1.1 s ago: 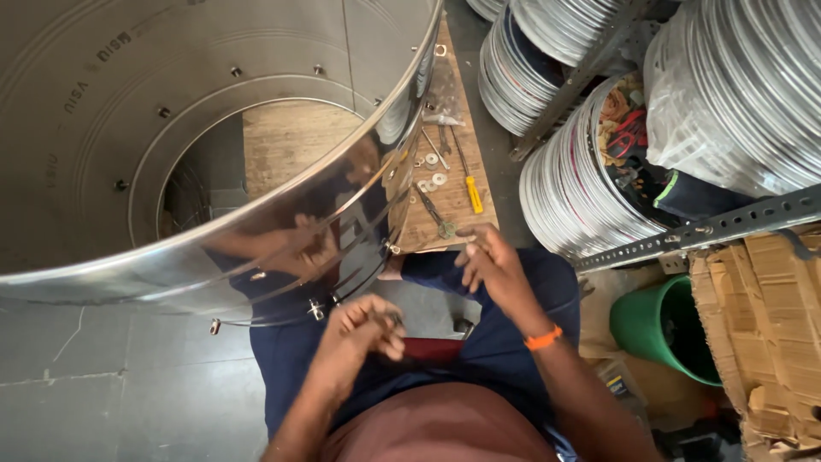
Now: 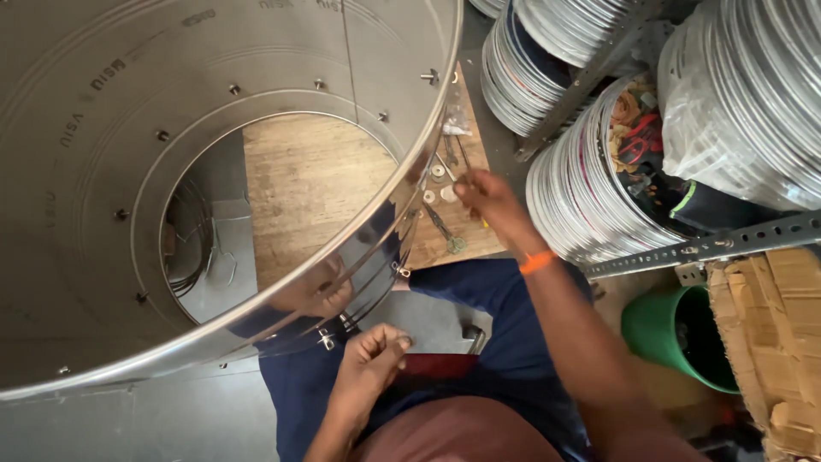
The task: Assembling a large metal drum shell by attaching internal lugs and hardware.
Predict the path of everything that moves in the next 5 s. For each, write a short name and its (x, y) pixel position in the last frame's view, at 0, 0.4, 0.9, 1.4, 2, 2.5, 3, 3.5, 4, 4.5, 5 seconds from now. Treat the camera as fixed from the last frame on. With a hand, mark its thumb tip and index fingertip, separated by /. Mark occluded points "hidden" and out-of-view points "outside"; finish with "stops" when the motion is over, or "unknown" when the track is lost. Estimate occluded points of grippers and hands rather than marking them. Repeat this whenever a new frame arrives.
metal washer: hidden (457, 267) (427, 279) (428, 282) (436, 292) (451, 297) (469, 260) (432, 220) (407, 212) (387, 220) (389, 209)
chrome threaded lug bolt: hidden (486, 253) (476, 270) (465, 289) (450, 301) (447, 297) (463, 257) (424, 216) (414, 212) (396, 220) (398, 211)
left hand: (403, 339)/(406, 349) (445, 293)/(443, 283) (421, 289)/(420, 288) (423, 295)/(416, 302) (430, 305)/(421, 304) (437, 314)/(431, 310) (401, 352)/(409, 329) (379, 359)/(387, 348) (389, 425)/(396, 407) (341, 128)/(340, 105) (367, 206)/(379, 188)
right hand: (455, 191)/(457, 192) (469, 260)/(466, 257) (483, 291)/(461, 275) (483, 297)/(473, 281) (462, 314)/(471, 304) (459, 307)/(464, 283) (474, 268)/(468, 249) (437, 230)/(440, 210) (417, 224)/(430, 210) (401, 240)/(408, 218) (398, 239)/(403, 211)

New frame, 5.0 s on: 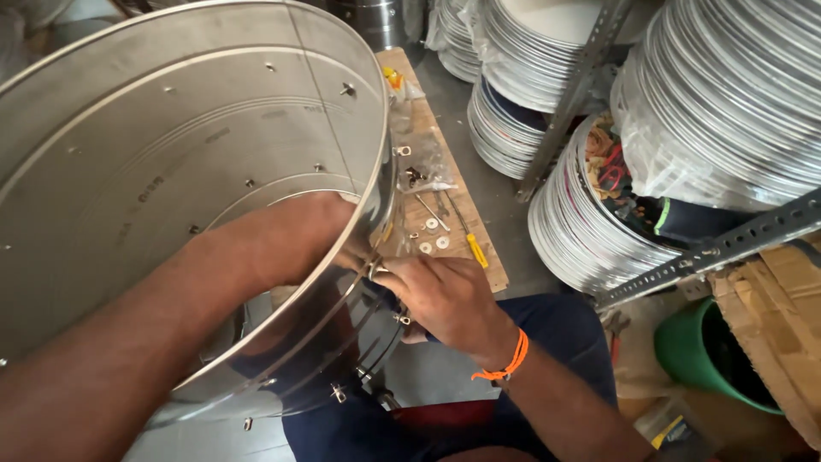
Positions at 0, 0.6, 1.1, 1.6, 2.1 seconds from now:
right hand: (384, 293)/(383, 269) (377, 289)/(393, 279) (379, 310)/(395, 280) (385, 290)/(397, 281) (380, 288)/(395, 277)

